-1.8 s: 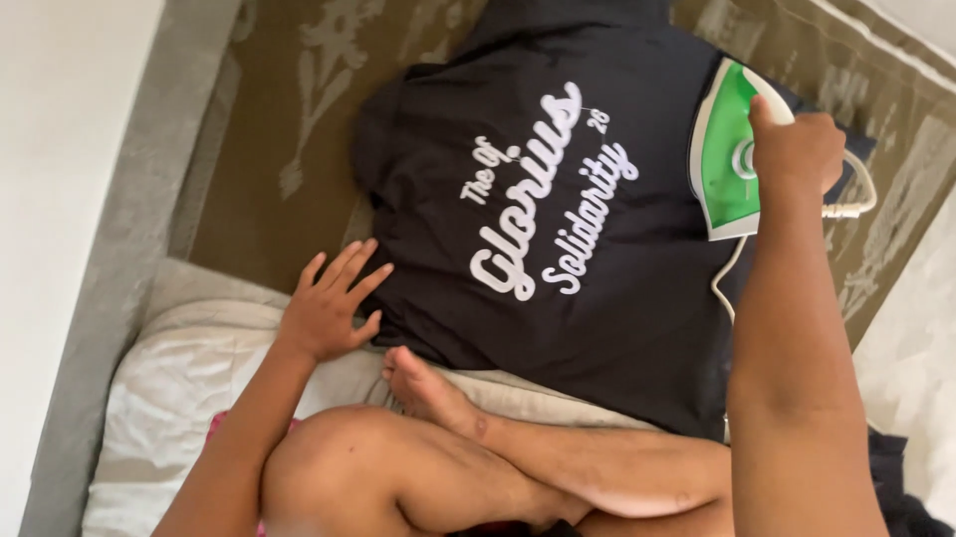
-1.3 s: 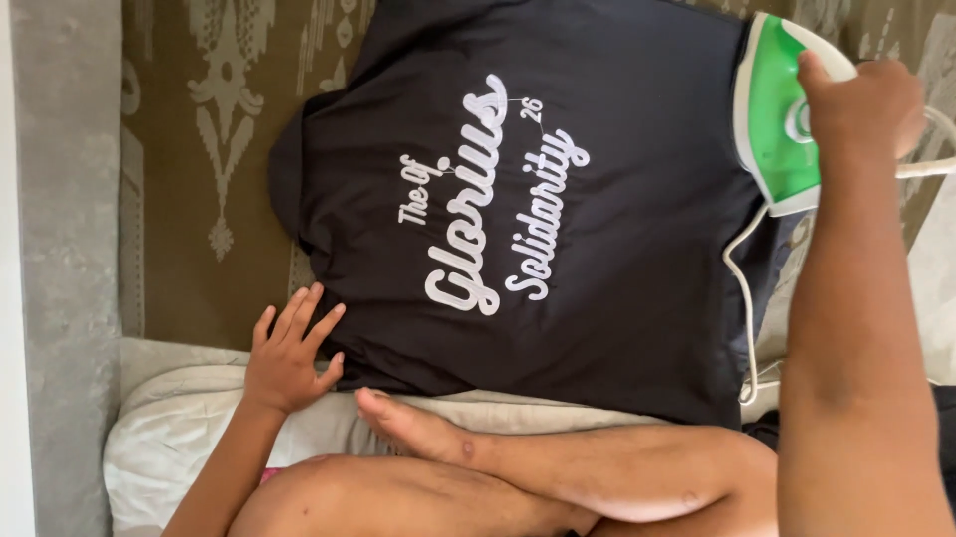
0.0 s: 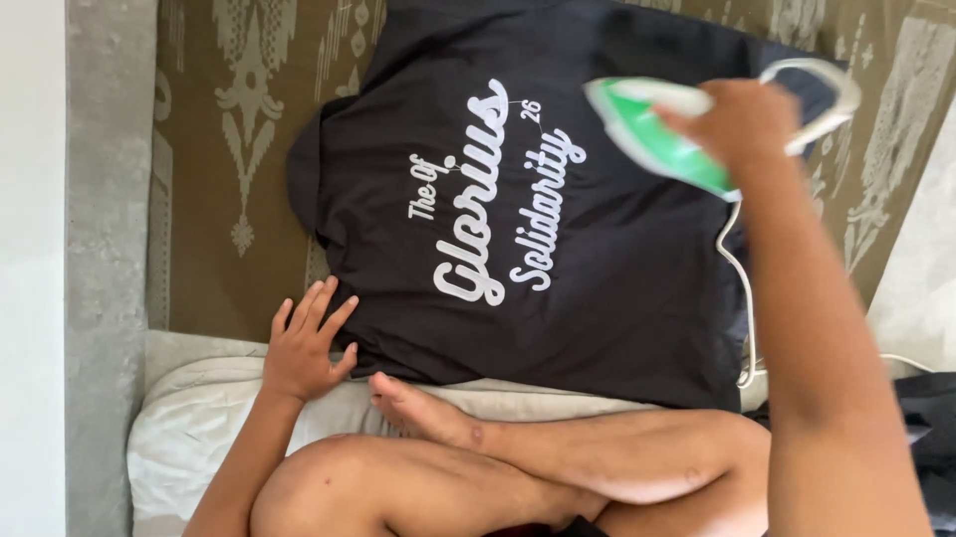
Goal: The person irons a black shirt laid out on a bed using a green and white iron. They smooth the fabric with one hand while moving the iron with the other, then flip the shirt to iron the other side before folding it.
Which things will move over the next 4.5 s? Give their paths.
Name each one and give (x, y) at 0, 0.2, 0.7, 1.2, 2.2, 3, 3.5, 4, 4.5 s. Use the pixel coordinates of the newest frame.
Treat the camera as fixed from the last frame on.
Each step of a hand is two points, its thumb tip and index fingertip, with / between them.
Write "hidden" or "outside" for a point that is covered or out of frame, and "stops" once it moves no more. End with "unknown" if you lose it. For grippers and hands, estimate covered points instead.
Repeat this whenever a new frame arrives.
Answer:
green and white iron: (669, 134) (744, 115) (730, 115) (654, 184) (643, 213) (770, 259) (638, 242) (614, 286) (573, 257)
right hand: (653, 112)/(702, 103) (739, 78)/(787, 110) (720, 81)/(771, 96) (649, 193)/(687, 178) (643, 224)/(683, 211) (761, 261)/(820, 258) (626, 252)/(676, 245) (598, 303)/(650, 284) (560, 225)/(619, 233)

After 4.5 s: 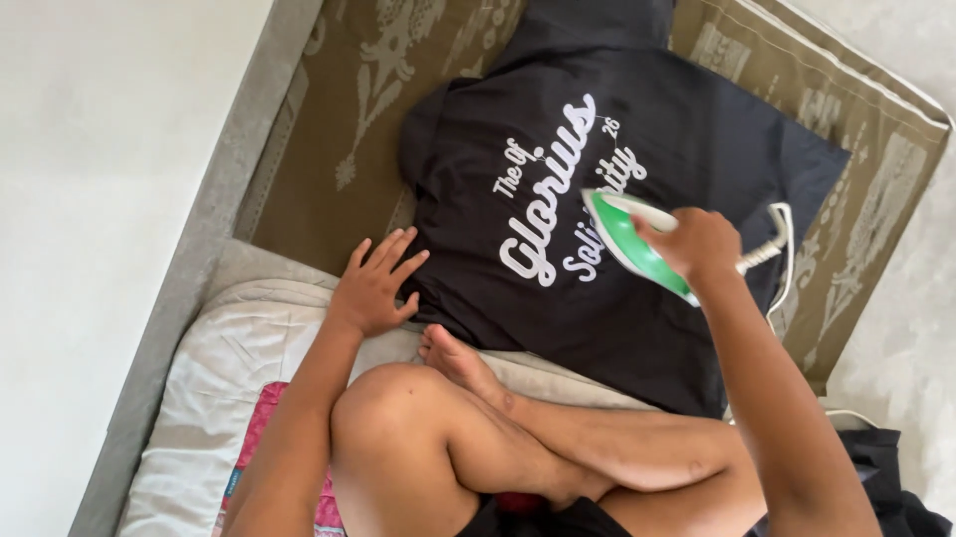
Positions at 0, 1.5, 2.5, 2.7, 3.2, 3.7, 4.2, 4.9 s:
green and white iron: (644, 243) (806, 197) (928, 401) (933, 376) (872, 366) (863, 375) stops
left hand: (415, 297)/(428, 253) (415, 294)/(429, 251) (301, 230)/(285, 213) (358, 260)/(329, 246) (442, 286)/(409, 275) (452, 304)/(427, 296) (440, 338)/(413, 323) (412, 283)/(393, 296)
right hand: (626, 221)/(668, 241) (814, 159)/(847, 201) (897, 411)/(910, 424) (883, 381)/(879, 394) (822, 373)/(843, 384) (742, 407)/(755, 400) (704, 421)/(730, 417) (781, 410)/(799, 384)

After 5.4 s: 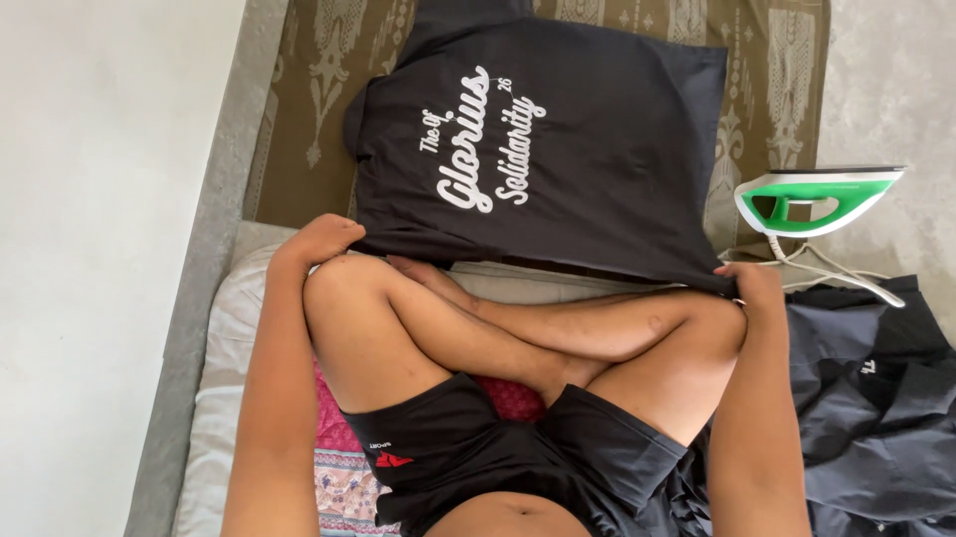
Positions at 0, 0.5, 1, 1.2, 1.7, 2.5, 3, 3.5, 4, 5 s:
green and white iron: (813, 201) (813, 201) (813, 201) (813, 201) (813, 201) (817, 194) (814, 189) (631, 50) (512, 46) (515, 39)
left hand: (356, 235)/(332, 233) (338, 220)/(343, 222) (380, 266)/(390, 264) (440, 291)/(442, 287) (456, 190)/(452, 197) (448, 135)/(437, 112) (455, 116)/(428, 99) (439, 144)/(411, 116) stops
right hand: (722, 272)/(722, 273) (725, 254)/(723, 254) (832, 226)/(827, 223) (890, 206)/(889, 207) (838, 187)/(839, 186) (799, 220)/(833, 220) (805, 208)/(834, 212) (643, 57)/(667, 53) (504, 58)/(531, 57) (504, 44)/(532, 45)

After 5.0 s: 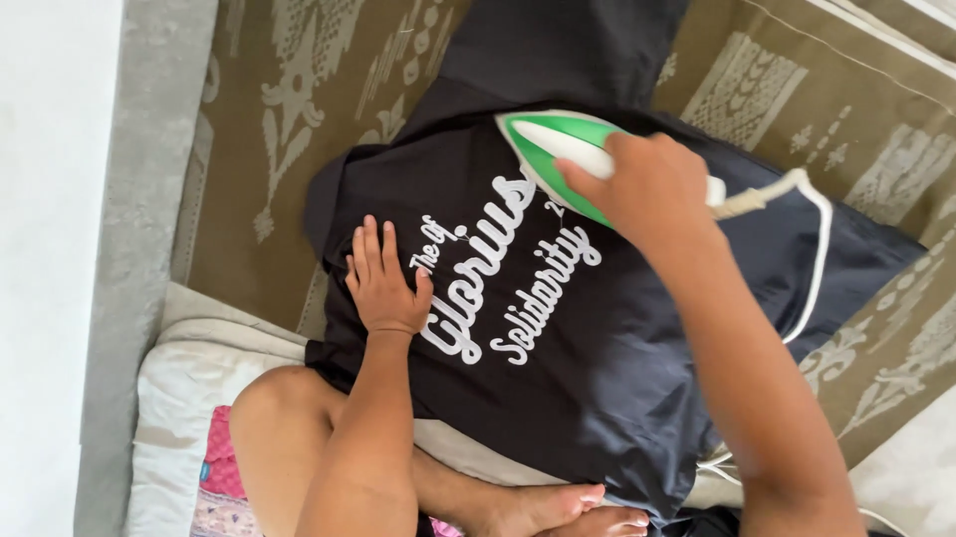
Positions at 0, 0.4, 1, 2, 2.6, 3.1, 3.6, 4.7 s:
green and white iron: (583, 167) (639, 172) outside outside outside outside outside outside
left hand: (421, 270)/(387, 224) (420, 272)/(388, 222) (435, 263)/(394, 221) (458, 277)/(415, 230) unknown
right hand: (562, 167)/(613, 161) (649, 170)/(690, 174) outside outside outside/(954, 279) outside (744, 130)/(744, 123) outside

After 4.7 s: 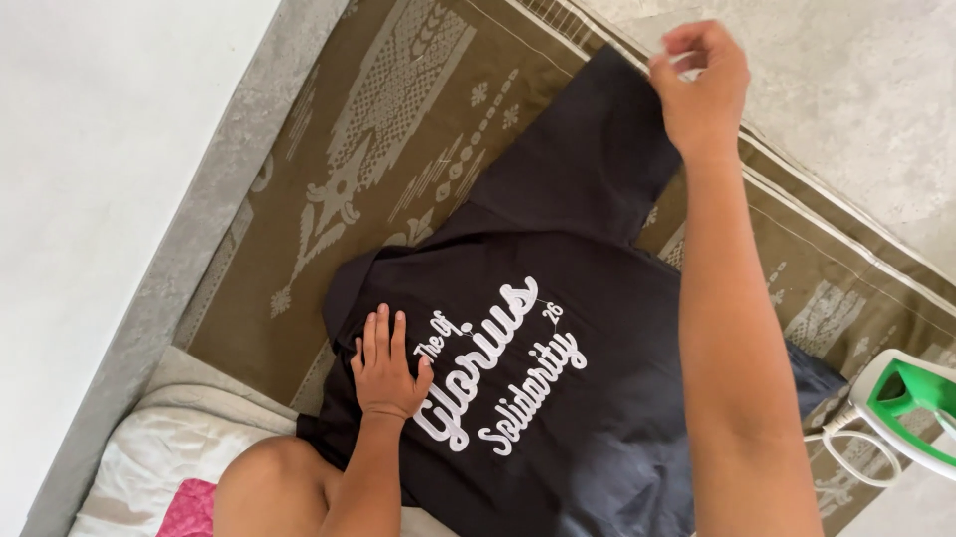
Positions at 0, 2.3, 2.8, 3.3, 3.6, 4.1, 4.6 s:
green and white iron: (911, 406) (925, 410) (916, 413) outside (809, 268) (599, 194) (601, 177)
right hand: (660, 60)/(669, 48) (878, 399)/(867, 401) (877, 400)/(861, 401) (942, 423)/(935, 444) (812, 312)/(843, 330) (611, 200)/(641, 196) (626, 180)/(645, 178)

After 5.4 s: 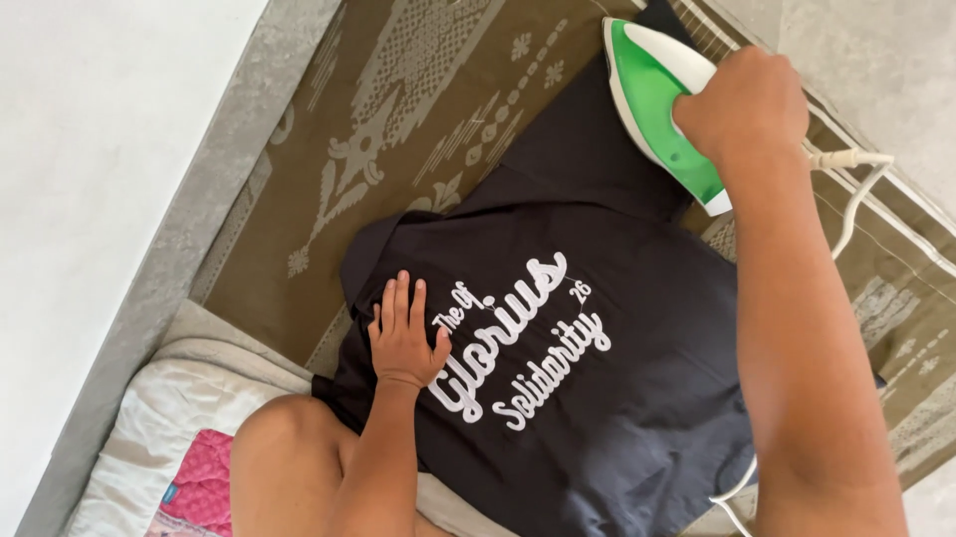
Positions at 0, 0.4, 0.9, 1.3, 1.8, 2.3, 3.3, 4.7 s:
green and white iron: (669, 110) (690, 105) (662, 150) (663, 167) (657, 177) (595, 238) (630, 209) (686, 140)
right hand: (701, 112)/(724, 114) (717, 108)/(740, 107) (675, 124)/(686, 70) (676, 154)/(676, 104) (667, 168)/(662, 116) (603, 246)/(588, 211) (630, 203)/(618, 161) (699, 119)/(706, 68)

